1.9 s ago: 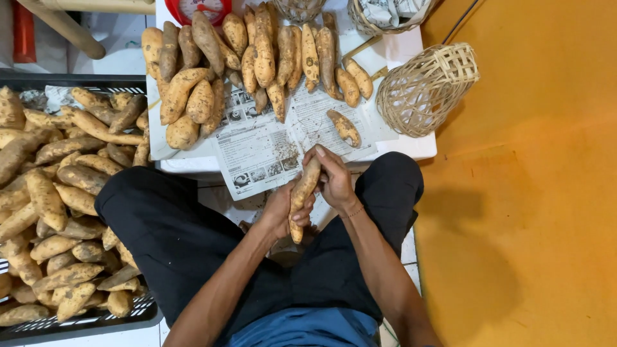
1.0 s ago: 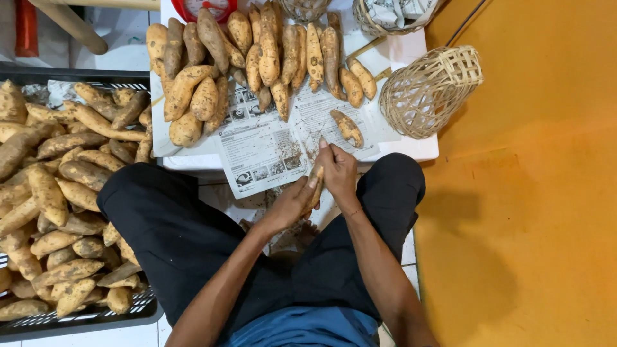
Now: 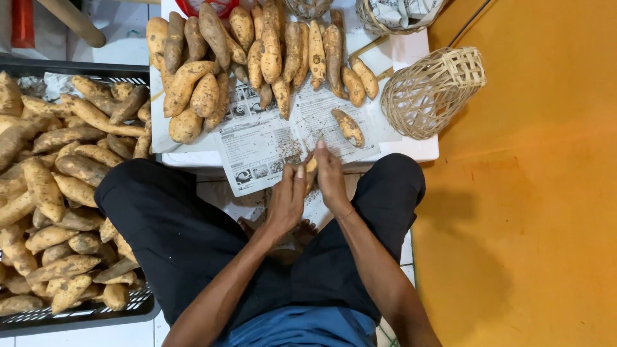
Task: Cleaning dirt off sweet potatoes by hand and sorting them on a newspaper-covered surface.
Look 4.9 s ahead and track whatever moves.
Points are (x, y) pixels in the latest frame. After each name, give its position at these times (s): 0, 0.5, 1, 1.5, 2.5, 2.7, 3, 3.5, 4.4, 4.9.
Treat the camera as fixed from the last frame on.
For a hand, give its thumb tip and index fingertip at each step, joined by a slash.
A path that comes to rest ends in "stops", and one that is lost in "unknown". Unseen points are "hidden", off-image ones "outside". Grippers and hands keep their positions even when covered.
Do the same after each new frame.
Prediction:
long curved sweet potato: (309, 173) (299, 181) (323, 171) (302, 167) (323, 191) (327, 196) (312, 179) (305, 162) (333, 203) (319, 183)
left hand: (299, 171)/(304, 178) (285, 167)/(300, 187) (304, 177)/(317, 202) (298, 178)/(294, 199) (306, 200)/(311, 217) (318, 204)/(301, 222) (304, 185)/(295, 210) (296, 190)/(290, 183) (329, 211)/(307, 231) (299, 193)/(303, 212)
right hand: (321, 143)/(305, 165) (302, 150)/(309, 172) (343, 136)/(329, 159) (288, 170)/(296, 169) (335, 140)/(329, 164) (334, 144)/(327, 169) (303, 158)/(301, 176) (289, 168)/(302, 165) (342, 156)/(347, 180) (327, 145)/(317, 167)

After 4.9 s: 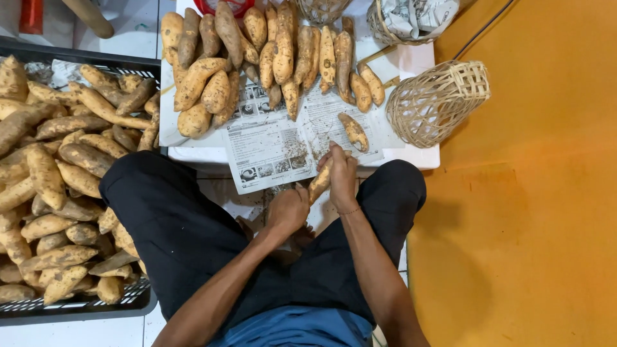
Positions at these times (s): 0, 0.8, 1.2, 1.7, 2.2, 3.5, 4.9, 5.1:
long curved sweet potato: (321, 180) (290, 147) (299, 147) (280, 196) (283, 171) (294, 140) (341, 179) (342, 181)
left hand: (299, 189)/(302, 209) (280, 160)/(287, 171) (259, 134)/(282, 128) (300, 208)/(280, 206) (308, 154)/(294, 172) (300, 140)/(308, 142) (324, 168)/(322, 205) (328, 177)/(326, 209)
right hand: (332, 143)/(321, 163) (281, 161)/(283, 149) (304, 161)/(312, 152) (263, 244)/(278, 238) (284, 185)/(289, 188) (291, 171)/(295, 159) (375, 136)/(370, 159) (375, 138)/(372, 158)

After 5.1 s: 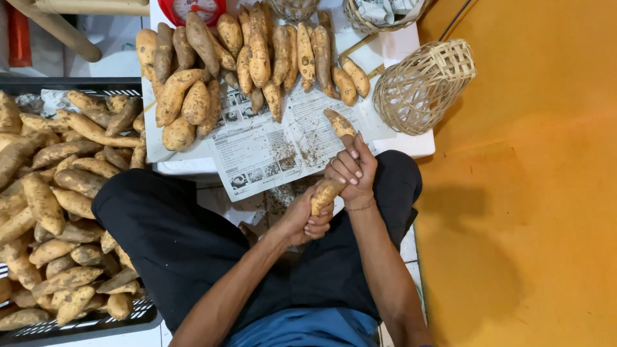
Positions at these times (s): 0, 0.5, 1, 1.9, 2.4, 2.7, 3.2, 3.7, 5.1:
long curved sweet potato: (333, 181) (311, 166) (313, 166) (335, 178) (312, 170) (284, 154) (318, 176) (338, 187) (306, 167)
left hand: (319, 179)/(320, 211) (291, 172)/(302, 197) (300, 180)/(307, 199) (313, 181)/(322, 208) (296, 177)/(298, 201) (268, 165)/(283, 184) (301, 178)/(311, 206) (324, 193)/(321, 216) (286, 164)/(296, 196)
right hand: (361, 135)/(360, 155) (310, 140)/(305, 141) (311, 143)/(303, 142) (362, 128)/(356, 141) (312, 142)/(309, 144) (288, 153)/(285, 146) (317, 135)/(313, 149) (377, 127)/(369, 142) (342, 136)/(350, 114)

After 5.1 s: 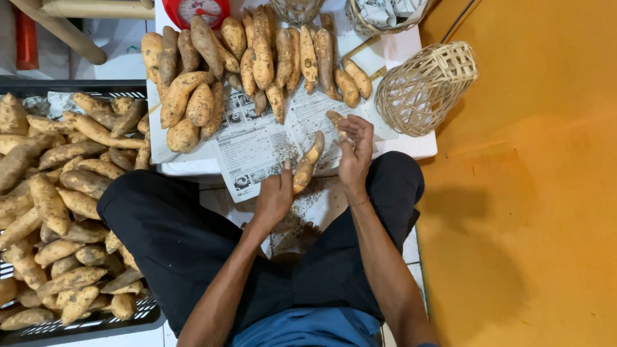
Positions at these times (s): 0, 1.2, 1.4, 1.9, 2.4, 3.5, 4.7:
long curved sweet potato: (306, 169) (286, 182) (276, 205) (271, 173) (319, 78) (297, 57) (297, 57)
short speckled sweet potato: (341, 126) (341, 126) (341, 126) (341, 126) (341, 126) hidden (302, 158)
left hand: (286, 165)/(296, 197) (306, 177)/(291, 186) (268, 226)/(269, 211) (252, 126)/(246, 139) (262, 162)/(279, 123) (280, 163)/(296, 155) (290, 157)/(302, 171)
right hand: (341, 137)/(350, 115) (281, 220)/(298, 214) (289, 249)/(297, 231) (266, 191)/(276, 196) (313, 99)/(328, 84) (322, 98)/(326, 95) (284, 168)/(302, 140)

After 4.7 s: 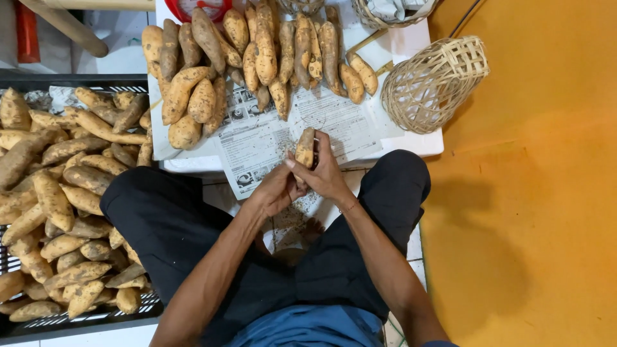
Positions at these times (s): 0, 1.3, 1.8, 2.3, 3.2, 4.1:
short speckled sweet potato: (305, 154) (307, 167) (295, 159) (303, 170) (308, 165) (297, 167)
left hand: (293, 152)/(305, 166) (316, 181)/(301, 171) (304, 177)/(295, 167) (314, 184)/(302, 167) (320, 182)/(307, 169) (284, 150)/(301, 176)
right hand: (286, 163)/(305, 135) (313, 141)/(312, 151) (282, 163)/(299, 138) (318, 139)/(307, 155) (327, 133)/(313, 155) (293, 151)/(299, 149)

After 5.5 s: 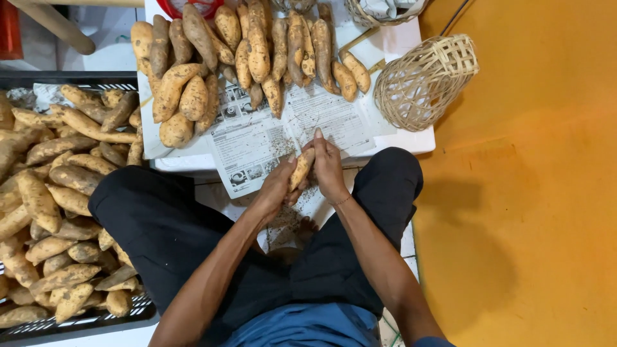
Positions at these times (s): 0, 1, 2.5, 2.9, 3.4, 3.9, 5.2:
short speckled sweet potato: (302, 169) (286, 174) (268, 145) (284, 157) (292, 162) (293, 161) (285, 159)
left hand: (292, 158)/(301, 165) (280, 162)/(295, 174) (256, 139)/(270, 138) (267, 146)/(287, 165) (277, 155)/(293, 185) (277, 158)/(291, 177) (269, 156)/(288, 176)
right hand: (320, 133)/(305, 153) (289, 150)/(288, 145) (276, 169)/(279, 167) (275, 164)/(294, 143) (280, 161)/(290, 160) (289, 149)/(293, 160) (268, 165)/(282, 154)

